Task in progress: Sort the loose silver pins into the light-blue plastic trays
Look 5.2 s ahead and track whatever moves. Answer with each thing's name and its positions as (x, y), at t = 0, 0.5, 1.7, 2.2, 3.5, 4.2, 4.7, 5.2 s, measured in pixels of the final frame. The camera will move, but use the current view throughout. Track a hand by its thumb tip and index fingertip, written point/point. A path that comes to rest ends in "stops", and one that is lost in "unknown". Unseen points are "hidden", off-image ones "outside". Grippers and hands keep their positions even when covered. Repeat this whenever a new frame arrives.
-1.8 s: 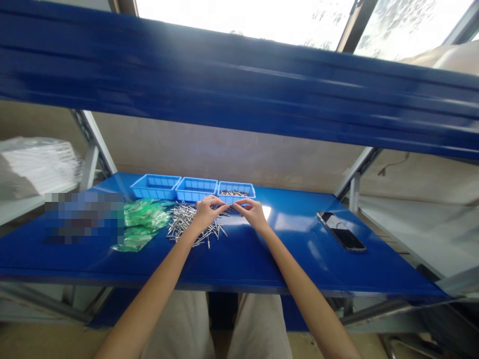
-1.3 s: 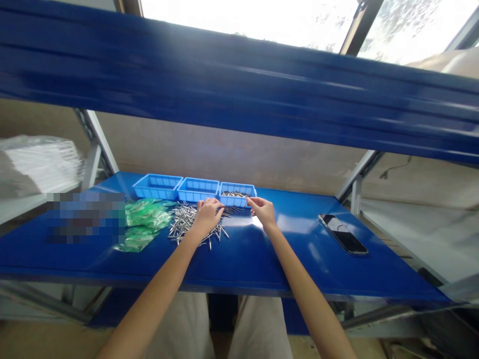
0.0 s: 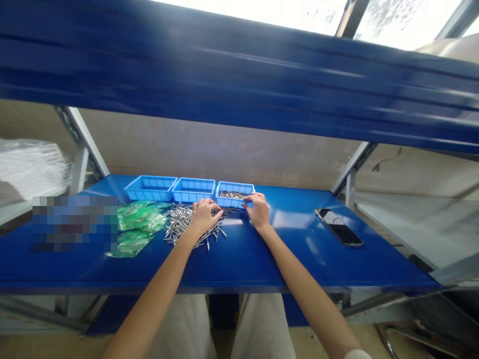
left hand: (222, 210)/(221, 213) (221, 211)/(220, 213) (217, 207)/(218, 205) (219, 208)/(220, 207) (222, 207)/(226, 199) (217, 208)/(214, 192) (216, 206)/(214, 192) (216, 202)/(219, 199)
right hand: (245, 203)/(242, 200) (244, 208)/(241, 208) (247, 200)/(245, 195) (246, 200)/(246, 193) (246, 204)/(250, 192) (242, 207)/(246, 192) (243, 207)/(249, 190) (238, 210)/(239, 210)

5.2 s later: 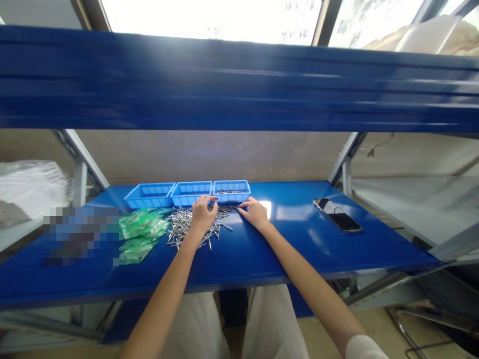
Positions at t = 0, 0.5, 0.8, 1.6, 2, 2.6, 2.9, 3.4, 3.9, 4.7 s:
silver pin: hidden (230, 205) (228, 207) (238, 197) hidden hidden hidden hidden hidden hidden
silver pin: hidden hidden hidden hidden hidden (232, 211) (233, 209) (235, 208) (237, 201) (230, 203)
left hand: (216, 203)/(219, 200) (227, 207)/(229, 202) (230, 210)/(229, 210) (220, 200)/(219, 203) (227, 204)/(225, 204) (228, 209)/(227, 209) (231, 217)/(231, 214) (234, 220)/(234, 221) (240, 221)/(234, 227) (228, 202)/(228, 202)
right hand: (239, 209)/(239, 209) (233, 206)/(233, 206) (230, 206)/(231, 207) (241, 197)/(240, 199) (241, 194)/(241, 186) (236, 212)/(237, 213) (237, 210)/(237, 211) (238, 208)/(239, 209) (238, 201)/(239, 202) (234, 204)/(234, 206)

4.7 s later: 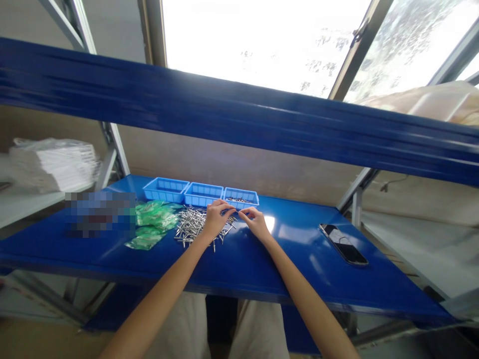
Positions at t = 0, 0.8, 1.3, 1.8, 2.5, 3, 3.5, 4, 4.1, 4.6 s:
silver pin: (237, 210) (250, 204) hidden hidden hidden hidden hidden hidden hidden hidden
silver pin: hidden hidden hidden (236, 222) (236, 213) (245, 207) hidden hidden hidden hidden
left hand: (236, 209)/(235, 209) (229, 203)/(229, 204) (225, 201)/(227, 201) (234, 212)/(236, 212) (234, 212)/(235, 213) (229, 211)/(227, 201) (219, 204)/(219, 198) (222, 207)/(225, 204) stops
right hand: (241, 212)/(240, 214) (253, 204)/(251, 202) (236, 226)/(237, 221) (237, 224)/(237, 225) (238, 215)/(237, 218) (245, 208)/(243, 210) (240, 210)/(239, 203) (235, 220)/(235, 221) (235, 220)/(235, 219) (234, 221)/(231, 218)

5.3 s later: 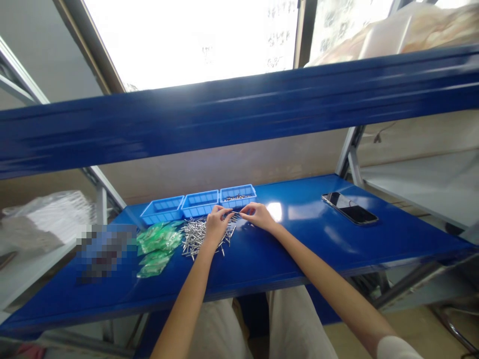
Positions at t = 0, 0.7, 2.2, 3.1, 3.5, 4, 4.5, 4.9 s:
silver pin: hidden hidden (237, 217) (237, 210) (238, 209) (235, 212) (238, 210) (241, 207)
left hand: (233, 214)/(233, 211) (234, 212)/(232, 213) (229, 213)/(232, 210) (235, 212)/(234, 210) (236, 212)/(235, 213) (234, 210)/(232, 211) (234, 216)/(235, 214) (222, 212)/(226, 210)
right hand: (241, 215)/(241, 215) (238, 211)/(238, 211) (241, 218)/(240, 217) (240, 210)/(239, 211) (241, 206)/(241, 208) (236, 214)/(238, 215) (240, 207)/(240, 208) (244, 205)/(243, 208)

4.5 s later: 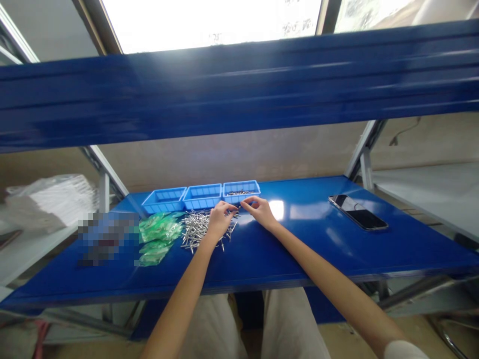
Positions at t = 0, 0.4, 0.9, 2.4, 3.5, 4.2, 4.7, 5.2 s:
left hand: (236, 211)/(237, 209) (223, 206)/(228, 205) (221, 206)/(226, 203) (234, 210)/(234, 208) (221, 204)/(220, 199) stops
right hand: (242, 202)/(242, 204) (246, 201)/(245, 204) (241, 216)/(240, 213) (241, 218)/(238, 218) (244, 216)/(240, 213) (241, 216)/(234, 210) (241, 216)/(234, 214) (243, 215)/(242, 215)

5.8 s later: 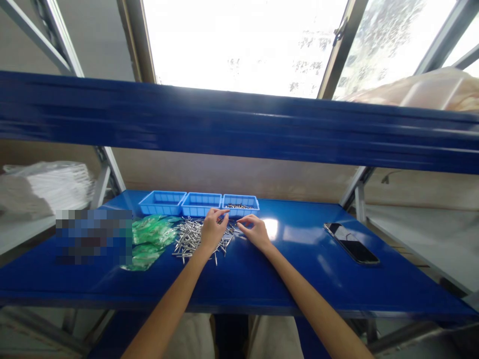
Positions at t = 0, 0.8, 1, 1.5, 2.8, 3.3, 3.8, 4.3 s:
silver pin: (234, 220) (237, 218) (239, 219) (247, 217) (236, 221) (241, 218) (238, 216) (244, 210)
left hand: (228, 215)/(229, 211) (235, 219)/(233, 220) (236, 227)/(234, 225) (236, 232)/(235, 230) (235, 221)/(235, 219) (238, 228)/(238, 224) (233, 221)/(233, 221) (233, 223)/(233, 223)
right hand: (239, 224)/(238, 224) (239, 218)/(238, 220) (242, 216)/(242, 217) (249, 211)/(249, 213) (237, 222)/(237, 223) (242, 215)/(241, 218) (243, 215)/(239, 214) (247, 212)/(244, 212)

